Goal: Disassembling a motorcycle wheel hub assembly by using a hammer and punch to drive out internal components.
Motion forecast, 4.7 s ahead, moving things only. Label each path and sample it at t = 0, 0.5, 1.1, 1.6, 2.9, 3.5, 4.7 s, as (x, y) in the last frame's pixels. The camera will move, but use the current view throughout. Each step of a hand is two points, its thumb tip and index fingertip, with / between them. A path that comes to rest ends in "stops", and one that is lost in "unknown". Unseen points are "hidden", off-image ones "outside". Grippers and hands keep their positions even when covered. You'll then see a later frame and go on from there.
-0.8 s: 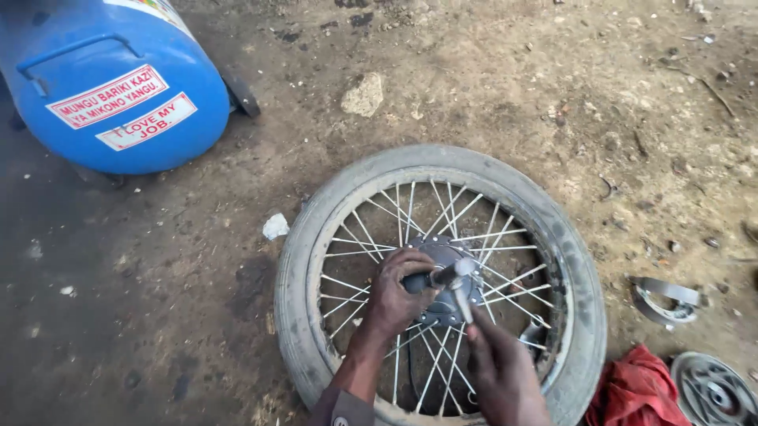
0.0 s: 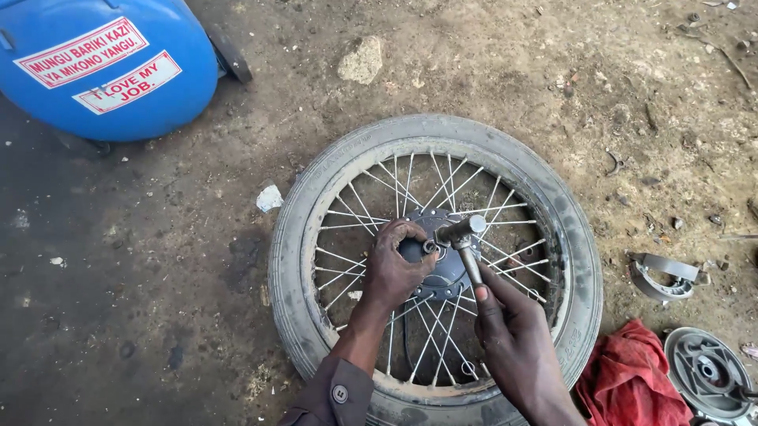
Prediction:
steel hammer: (470, 263) (461, 260) (458, 262) (457, 276) (478, 262) (460, 269) (486, 241)
right hand: (477, 292)/(468, 261) (470, 282)/(464, 260) (469, 285)/(465, 257) (468, 291)/(466, 283) (479, 280)/(459, 277) (470, 287)/(463, 274) (498, 265)/(494, 302)

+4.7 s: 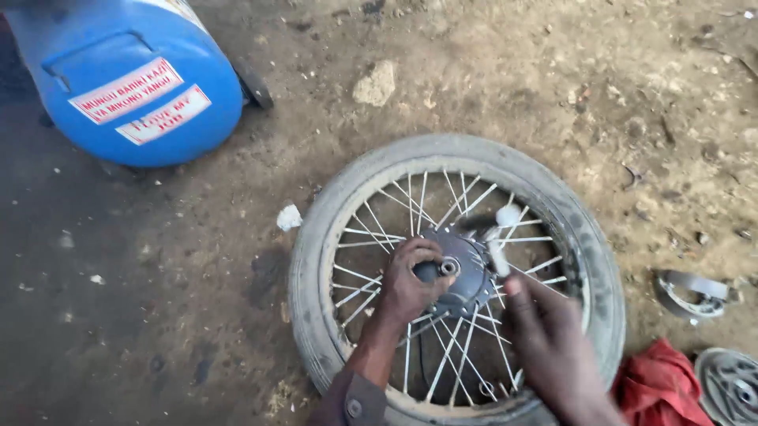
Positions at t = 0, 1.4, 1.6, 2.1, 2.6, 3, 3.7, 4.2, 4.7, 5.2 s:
steel hammer: (500, 258) (487, 278) (483, 277) (493, 269) (490, 281) (580, 238) (518, 315) (483, 339) (485, 358) (485, 358)
short metal socket punch: (447, 269) (443, 267) (443, 265) (453, 262) (448, 265) (453, 262) (443, 257) (445, 294) (466, 283) (496, 299)
left hand: (455, 276)/(446, 265) (464, 273)/(448, 251) (461, 273)/(445, 250) (462, 271)/(448, 255) (460, 273)/(453, 256) (460, 270)/(448, 253) (450, 264)/(448, 249) (455, 310)/(445, 289) (440, 279)/(445, 278) (418, 288)/(397, 245)
right hand: (512, 281)/(510, 319) (494, 297)/(488, 326) (493, 298)/(478, 317) (508, 288)/(496, 316) (491, 303)/(495, 341) (560, 254)/(519, 256) (522, 334)/(520, 332) (475, 330)/(484, 301) (459, 292)/(462, 268) (491, 305)/(499, 291)

